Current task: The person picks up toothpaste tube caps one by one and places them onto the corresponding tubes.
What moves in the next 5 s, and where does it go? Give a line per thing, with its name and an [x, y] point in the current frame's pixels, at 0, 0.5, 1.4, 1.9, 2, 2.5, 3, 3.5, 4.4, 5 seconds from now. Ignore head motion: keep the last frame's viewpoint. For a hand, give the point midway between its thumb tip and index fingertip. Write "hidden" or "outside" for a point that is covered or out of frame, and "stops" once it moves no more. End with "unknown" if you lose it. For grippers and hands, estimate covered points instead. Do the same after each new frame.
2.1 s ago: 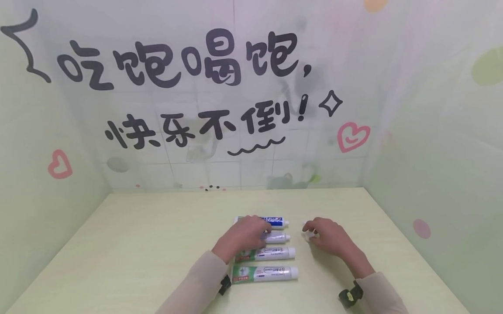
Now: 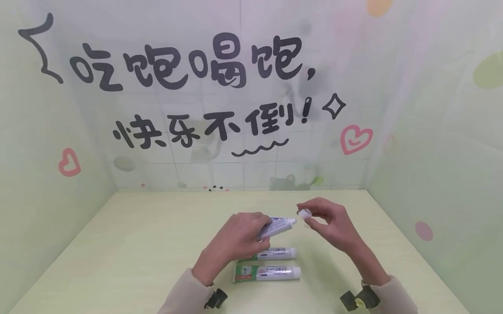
wide white toothpaste cap: [304, 214] [298, 218] [296, 219] [297, 221] [297, 221] [297, 221] [296, 221] [297, 222] [297, 226] [299, 227]
right hand: [295, 213] [292, 216] [289, 219] [291, 219] [291, 219] [288, 217] [287, 222] [288, 222] [290, 224] [292, 226]

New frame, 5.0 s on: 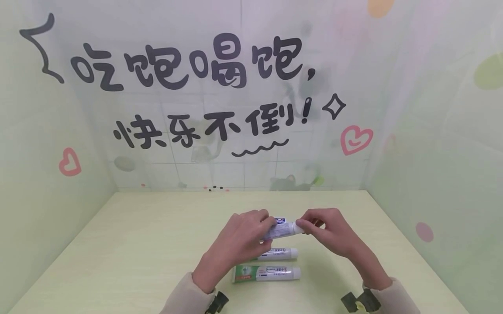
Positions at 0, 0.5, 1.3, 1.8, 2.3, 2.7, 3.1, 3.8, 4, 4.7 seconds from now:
pale lavender toothpaste tube: [273, 231] [269, 234] [269, 231] [266, 231] [264, 233] [266, 232] [281, 219] [269, 230] stops
wide white toothpaste cap: [299, 227] [298, 226] [298, 227] [295, 226] [296, 225] [295, 225] [301, 214] [291, 229] [290, 231] [292, 234]
left hand: [264, 232] [265, 232] [265, 232] [262, 232] [262, 231] [262, 230] [268, 224] [247, 235] stops
right hand: [292, 226] [290, 224] [296, 227] [290, 228] [290, 226] [287, 226] [291, 216] [282, 227] [283, 230] [288, 229]

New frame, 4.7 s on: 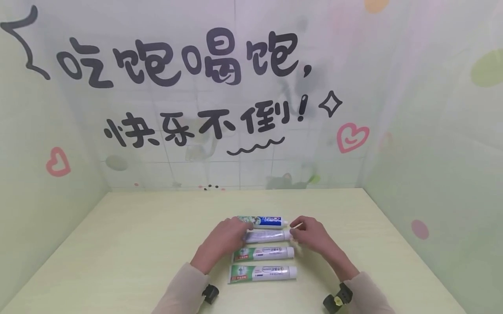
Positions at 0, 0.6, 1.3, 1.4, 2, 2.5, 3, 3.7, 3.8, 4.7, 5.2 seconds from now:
blue toothpaste tube: [261, 222] [261, 222] [265, 217] [265, 214] [271, 223] hidden hidden hidden hidden hidden hidden
small white toothpaste cap: hidden [302, 221] [304, 214] [305, 211] [307, 204] [303, 206] [299, 212] stops
left hand: [242, 236] [257, 218] [257, 218] [258, 215] [262, 222] [263, 226] stops
right hand: [284, 229] [295, 220] [296, 214] [297, 211] [297, 205] [296, 205] [293, 211] [293, 213] [294, 215] stops

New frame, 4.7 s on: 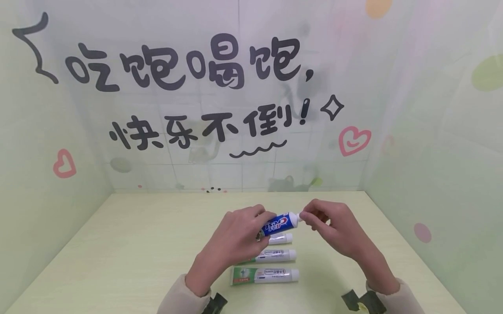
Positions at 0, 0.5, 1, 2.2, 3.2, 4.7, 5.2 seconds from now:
right hand: [294, 218] [295, 220] [295, 219] [293, 221] [297, 220] [295, 223] [284, 226]

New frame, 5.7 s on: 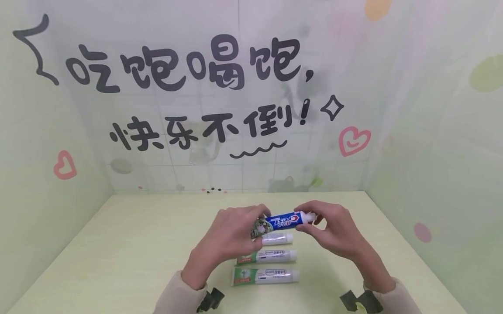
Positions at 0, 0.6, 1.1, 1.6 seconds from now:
blue toothpaste tube: [277, 223] [275, 220] [270, 215] [268, 222]
small white toothpaste cap: [310, 217] [309, 217] [294, 214] [291, 220]
left hand: [258, 227] [256, 224] [254, 217] [251, 224]
right hand: [290, 221] [287, 220] [278, 215] [275, 221]

